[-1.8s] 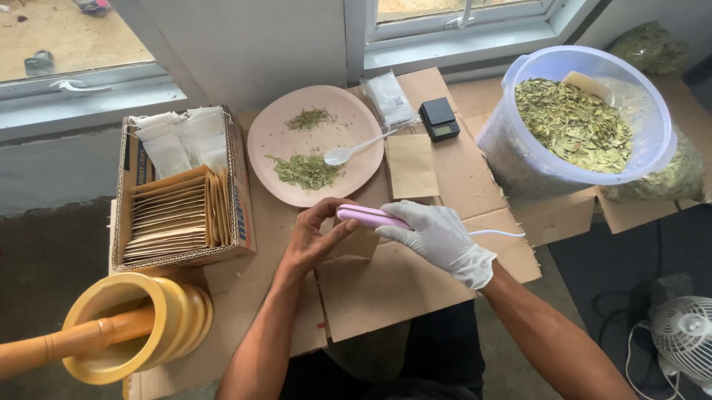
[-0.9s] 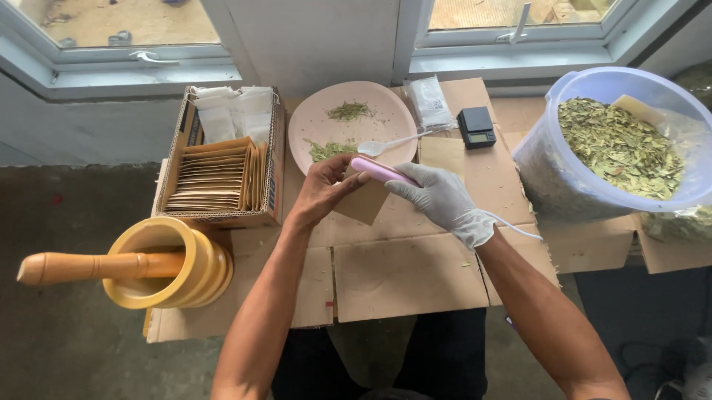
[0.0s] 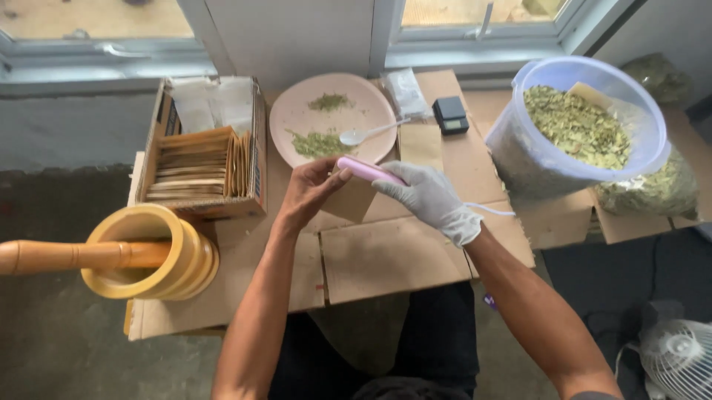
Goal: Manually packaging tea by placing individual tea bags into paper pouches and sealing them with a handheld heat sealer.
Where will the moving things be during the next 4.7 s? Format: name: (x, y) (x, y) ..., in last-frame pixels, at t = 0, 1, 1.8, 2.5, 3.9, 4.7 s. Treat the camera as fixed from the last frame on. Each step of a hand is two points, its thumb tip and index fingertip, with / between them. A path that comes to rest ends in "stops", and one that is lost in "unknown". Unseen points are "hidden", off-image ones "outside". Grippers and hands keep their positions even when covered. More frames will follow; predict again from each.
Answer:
pink handheld heat sealer: (380, 177) (377, 164) (376, 161) (380, 167) stops
brown paper pouch: (350, 199) (347, 185) (351, 181) (358, 183) (355, 182) (352, 183)
left hand: (352, 172)/(350, 163) (348, 164)/(350, 156) (338, 169)/(343, 167) stops
right hand: (371, 185)/(372, 169) (371, 174)/(373, 162) (377, 165)/(377, 175) (385, 167)/(388, 183) (376, 175)/(378, 158) (377, 175)/(378, 160)

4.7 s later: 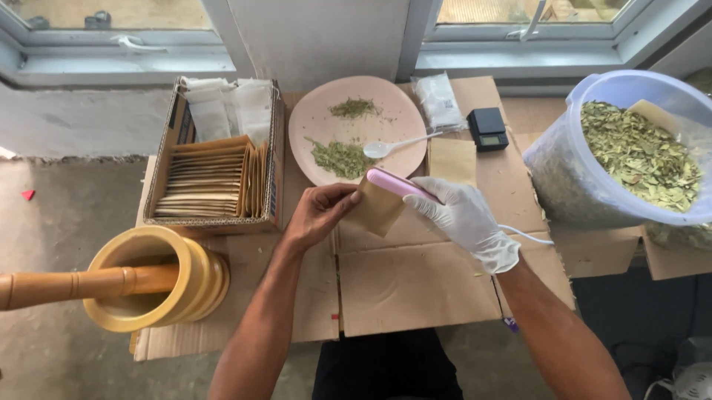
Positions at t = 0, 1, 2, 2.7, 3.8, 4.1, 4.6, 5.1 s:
pink handheld heat sealer: (409, 190) (415, 194) (417, 194) (413, 189) (412, 191) (412, 192) (415, 195) (454, 179)
right hand: (404, 202)/(405, 183) (409, 205)/(412, 188) (409, 203)/(412, 187) (404, 201)/(407, 184) (404, 202)/(406, 187) (405, 203)/(408, 187) (407, 206)/(410, 188) (441, 195)/(446, 172)

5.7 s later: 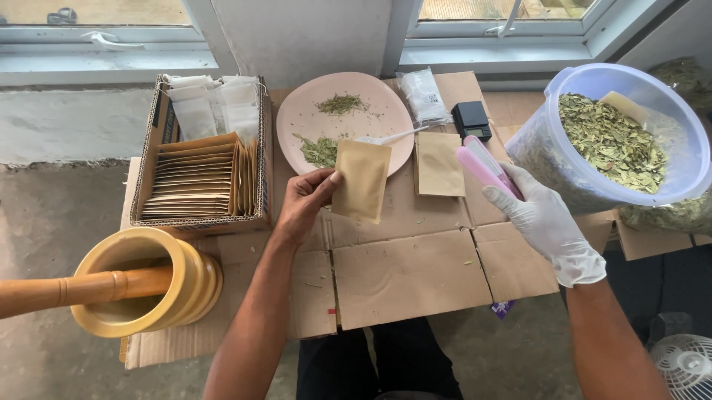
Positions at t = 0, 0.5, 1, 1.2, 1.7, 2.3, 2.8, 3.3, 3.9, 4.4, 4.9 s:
pink handheld heat sealer: (493, 177) (457, 202) (424, 201) (423, 200) (421, 205) (413, 218) (413, 217) (413, 216) (429, 205) (508, 185) (500, 195)
brown paper pouch: (360, 180) (377, 195) (388, 217) (388, 216) (392, 223) (391, 234) (390, 233) (387, 234) (393, 226) (386, 203) (379, 195)
left hand: (338, 174)/(348, 174) (355, 184)/(363, 185) (373, 200)/(383, 196) (372, 200)/(382, 196) (378, 225)/(378, 170) (389, 225)/(388, 205) (389, 223)/(388, 204) (390, 225)/(390, 202) (374, 204)/(384, 201) (361, 186)/(369, 187) (353, 179)/(362, 179)
right hand: (482, 188)/(495, 162) (446, 217)/(459, 182) (415, 217)/(420, 190) (415, 215)/(421, 191) (416, 219)/(419, 196) (411, 231)/(412, 210) (409, 231)/(410, 209) (409, 229)/(411, 208) (420, 222)/(421, 191) (494, 202)/(517, 170) (486, 207)/(512, 189)

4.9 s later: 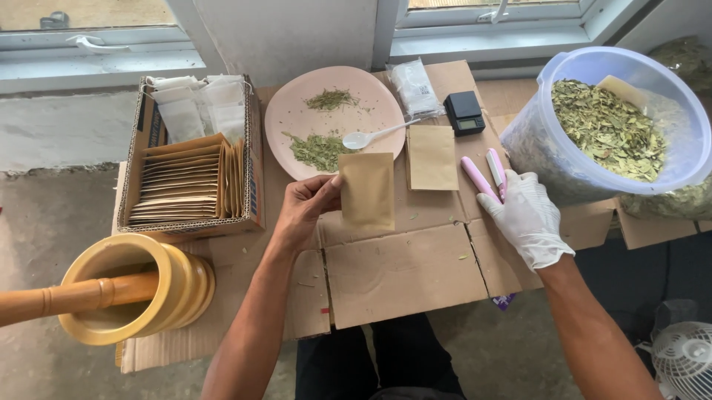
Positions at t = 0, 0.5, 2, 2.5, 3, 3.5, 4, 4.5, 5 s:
brown paper pouch: (367, 192) (368, 172) (357, 174) (185, 100) (189, 128) (191, 141) (191, 142) hidden hidden
left hand: (340, 177)/(350, 177) (336, 165)/(347, 162) (327, 158)/(331, 171) (149, 76)/(161, 78) (162, 110)/(167, 112) (163, 135)/(170, 135) (147, 151)/(180, 145) (317, 113)/(335, 94) (383, 220)/(390, 207)
right hand: (480, 199)/(506, 180) (419, 186)/(414, 163) (415, 170)/(415, 156) (428, 219)/(423, 212) (440, 226)/(432, 219) (440, 226)/(432, 218) (440, 224)/(432, 217) (398, 216)/(392, 211) (387, 215)/(387, 208)

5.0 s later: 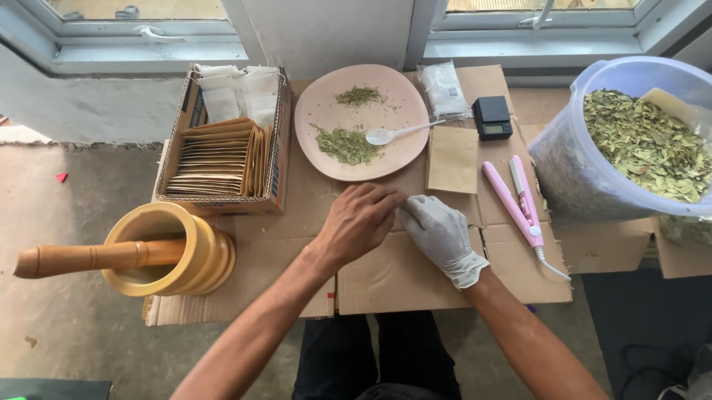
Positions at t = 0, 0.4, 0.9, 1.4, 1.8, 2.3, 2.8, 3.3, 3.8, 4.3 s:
white tea bag: hidden hidden hidden hidden hidden hidden hidden (232, 74) (340, 92) (394, 172)
left hand: (395, 212)/(403, 200) (378, 207)/(385, 198) (373, 208)/(382, 198) (304, 87)/(308, 79) (230, 96)/(234, 94) (267, 115)/(236, 101) (255, 111)/(241, 104) (241, 79)/(228, 79) (354, 107)/(337, 106) (415, 180)/(401, 180)
right hand: (401, 209)/(402, 203) (401, 209)/(399, 202) (403, 208)/(399, 204) (403, 208)/(401, 204) (406, 206)/(400, 204) (406, 206)/(400, 204) (405, 206)/(401, 204) (406, 206)/(400, 202) (403, 194)/(414, 169) (397, 179)/(396, 169)

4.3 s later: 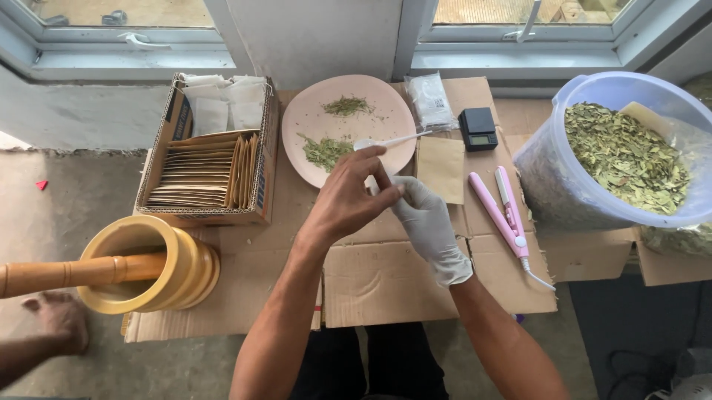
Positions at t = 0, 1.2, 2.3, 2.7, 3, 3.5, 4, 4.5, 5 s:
white tea bag: (382, 184) (381, 206) (421, 190) (405, 198) (406, 201) (402, 206) (387, 198) (388, 202) (394, 210)
left hand: (402, 193)/(387, 193) (380, 197)/(381, 195) (407, 231)/(407, 174) (408, 223)/(392, 161) (396, 212)/(380, 160) (389, 207)/(379, 162) (376, 202)/(360, 154) (379, 207)/(367, 157) (386, 212)/(374, 162)
right hand: (384, 191)/(383, 181) (386, 197)/(385, 191) (429, 171)/(431, 176) (412, 183)/(412, 179) (416, 185)/(416, 180) (431, 187)/(429, 176) (485, 226)/(532, 196) (487, 223)/(517, 202) (514, 231)/(514, 199)

